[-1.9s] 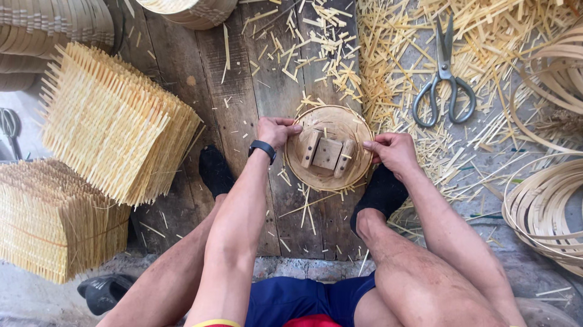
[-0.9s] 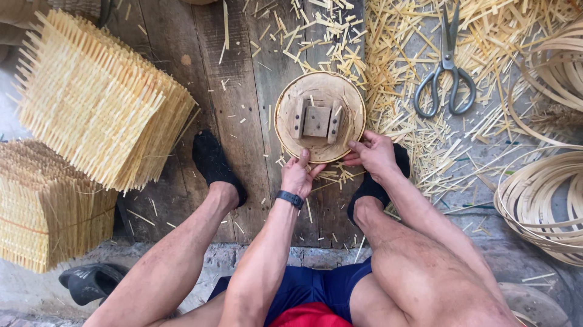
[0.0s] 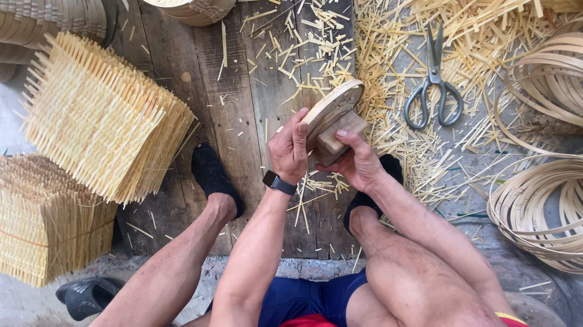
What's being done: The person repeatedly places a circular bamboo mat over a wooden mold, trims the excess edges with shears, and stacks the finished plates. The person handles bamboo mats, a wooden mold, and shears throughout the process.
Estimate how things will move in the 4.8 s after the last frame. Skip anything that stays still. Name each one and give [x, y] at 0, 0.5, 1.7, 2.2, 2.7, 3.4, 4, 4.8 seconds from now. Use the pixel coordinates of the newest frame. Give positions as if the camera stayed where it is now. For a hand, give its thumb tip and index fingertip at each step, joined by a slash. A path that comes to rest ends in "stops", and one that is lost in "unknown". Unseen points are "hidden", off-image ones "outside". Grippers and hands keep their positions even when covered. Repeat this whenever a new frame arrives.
round wooden mold with handle: [335, 123] [364, 138] [347, 122] [333, 120] [319, 117] stops
round woven bamboo plate: [328, 109] [277, 118] [291, 122] [311, 119] outside outside stops
woven bamboo mat: [91, 120] [91, 120] [91, 120] [91, 120] [91, 120] [91, 120] [91, 120] [55, 98]
left hand: [301, 122]/[303, 109] [228, 104]/[245, 112] [242, 87]/[253, 105] [352, 155]/[344, 129] [231, 52]/[249, 42] outside [184, 38]/outside [54, 112]/[61, 107]
right hand: [342, 132]/[327, 124] [389, 154]/[364, 131] [350, 143]/[344, 142] [373, 154]/[372, 151] [375, 151]/[374, 148] stops

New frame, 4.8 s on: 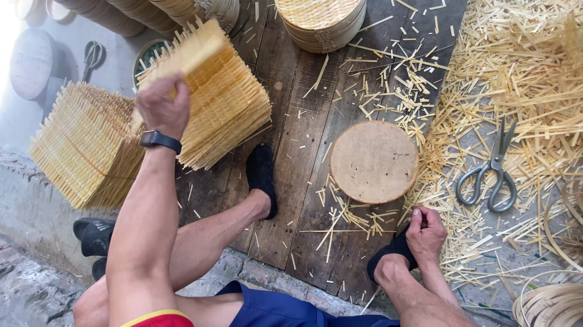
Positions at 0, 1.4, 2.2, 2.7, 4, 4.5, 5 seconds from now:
woven bamboo mat: [180, 64] [377, 155] [383, 162] stops
thin bamboo hoop: hidden hidden outside [490, 242] [381, 192] [379, 163] [384, 164]
left hand: [178, 74]/[184, 72] [337, 152]/[331, 146] [375, 137]/[367, 121] [429, 158]/[443, 174] [337, 127]/[331, 149] [337, 148]/[334, 143] [342, 151]/[336, 144]
right hand: [416, 211]/[416, 208] [432, 176]/[444, 172] outside outside [468, 193]/[450, 193] [425, 176]/[434, 167] [432, 177]/[437, 171]

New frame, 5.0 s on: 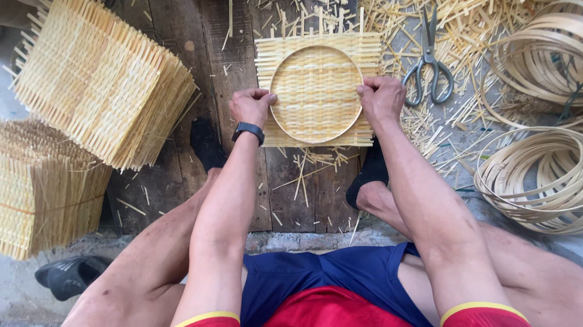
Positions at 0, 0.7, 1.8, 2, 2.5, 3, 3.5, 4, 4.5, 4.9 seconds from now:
woven bamboo mat: [317, 90] [317, 90] [323, 81] [328, 76] [318, 87] [314, 93] [310, 99] [319, 98] [319, 101] [317, 102]
thin bamboo hoop: [316, 94] [318, 94] [323, 90] [327, 86] [317, 89] [314, 93] [309, 98] [319, 98] stops
large metal shears: [428, 59] [428, 59] [428, 59] [428, 59] [428, 59] [428, 59] [428, 59] [428, 59] [428, 59] [416, 75]
left hand: [273, 96]/[265, 92] [274, 94]/[268, 91] [315, 37]/[313, 39] [318, 34]/[315, 36] [317, 30]/[315, 33] [308, 33]/[292, 23] [272, 67]/[274, 79] [319, 71]/[314, 52] [294, 141]/[308, 126] [340, 103]/[293, 72]
right hand: [361, 89]/[364, 81] [361, 86]/[366, 78] [304, 132]/[299, 92] [294, 129]/[296, 89] [335, 37]/[333, 38] [306, 29]/[311, 49] [282, 47]/[298, 56] [463, 44]/[474, 43] [413, 107]/[425, 99] [405, 113]/[413, 107]

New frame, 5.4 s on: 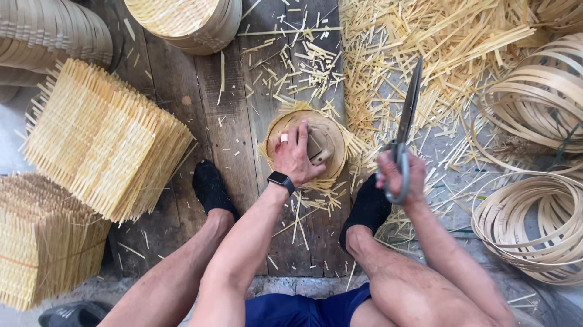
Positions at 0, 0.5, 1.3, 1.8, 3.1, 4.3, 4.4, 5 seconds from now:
large metal shears: [401, 141] [376, 150] [370, 135] [373, 133] [365, 129] [357, 129] [357, 129] [363, 130]
left hand: [324, 166]/[303, 118] [324, 164]/[297, 117] [324, 175]/[326, 129] [334, 163]/[311, 121] [320, 175]/[303, 125] [309, 182]/[327, 136] [313, 180]/[323, 135] [326, 170]/[324, 132]
right hand: [379, 155]/[378, 161] [365, 163]/[385, 170] [384, 140]/[395, 143] [387, 136]/[399, 137] [388, 134]/[393, 131] [369, 146]/[386, 132] [378, 137]/[382, 130] [382, 134]/[391, 134]

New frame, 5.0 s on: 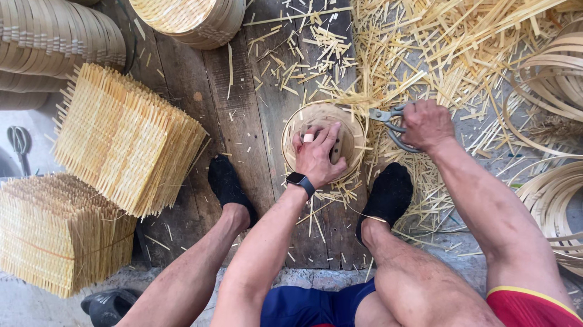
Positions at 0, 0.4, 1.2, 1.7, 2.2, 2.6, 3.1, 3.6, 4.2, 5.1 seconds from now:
round wooden mold with handle: [323, 144] [325, 143] [336, 146] [336, 146] [336, 146] [335, 151] [333, 134] [324, 131] [347, 129] [333, 142]
woven bamboo mat: [324, 144] [325, 143] [336, 146] [336, 146] [336, 146] [335, 151] [333, 134] [324, 132] [341, 119] [257, 124]
thin bamboo hoop: [323, 144] [325, 144] [328, 142] [340, 147] [337, 148] [334, 151] [333, 134] [324, 131] [342, 118] [259, 123]
large metal shears: [383, 116] [379, 113] [445, 87] [440, 94] stops
left hand: [342, 160]/[338, 121] [335, 167]/[347, 132] [335, 134]/[338, 109] [348, 111]/[343, 106] [337, 104]/[336, 103] [300, 139]/[297, 136] [304, 157]/[309, 157] [302, 156]/[307, 157] [327, 127]/[325, 111] [200, 108]/[219, 112]
right hand: [404, 119]/[413, 118] [402, 122]/[409, 122] [436, 106]/[452, 103] [371, 134]/[374, 132] [369, 135]/[373, 135] [370, 155]/[371, 153] [368, 155]/[364, 157] [361, 148]/[365, 150] [347, 139]/[370, 121] [354, 140]/[350, 128]

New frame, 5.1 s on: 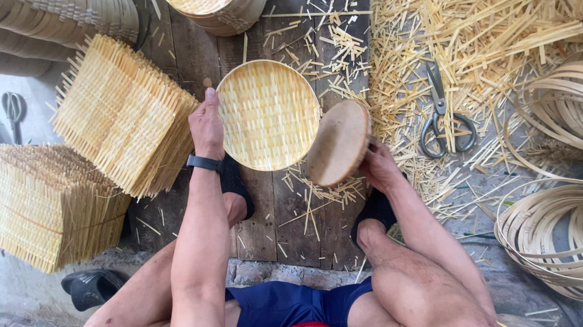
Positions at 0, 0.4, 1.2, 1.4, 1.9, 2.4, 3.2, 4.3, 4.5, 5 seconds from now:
round wooden mold with handle: [338, 143] [363, 151] [335, 140] [335, 140] [335, 140] [335, 140] [335, 140] [335, 140] hidden hidden
woven bamboo mat: [267, 115] [297, 127] [341, 92] [278, 11] outside outside stops
thin bamboo hoop: [267, 115] [298, 127] [343, 93] [286, 14] outside outside outside hidden hidden hidden
woven bamboo mat: [118, 116] [118, 116] [118, 116] [118, 116] [118, 116] [118, 116] [98, 127] [133, 87] [322, 108] [345, 133]
left hand: [209, 93]/[227, 100] [250, 97]/[260, 102] [326, 147]/[341, 135] [264, 83]/[283, 70] [215, 9]/outside [217, 15]/outside [109, 128]/[117, 129] [137, 132]/[142, 140] [298, 178]/[314, 162] [305, 142]/[285, 124]
right hand: [359, 143]/[354, 131] [387, 157]/[388, 146] [381, 167]/[382, 165] [381, 166]/[381, 166] [381, 161]/[381, 163] [382, 160]/[380, 162] [385, 164]/[383, 167] [394, 155]/[387, 157] [424, 142]/[399, 140] [381, 144]/[385, 132]

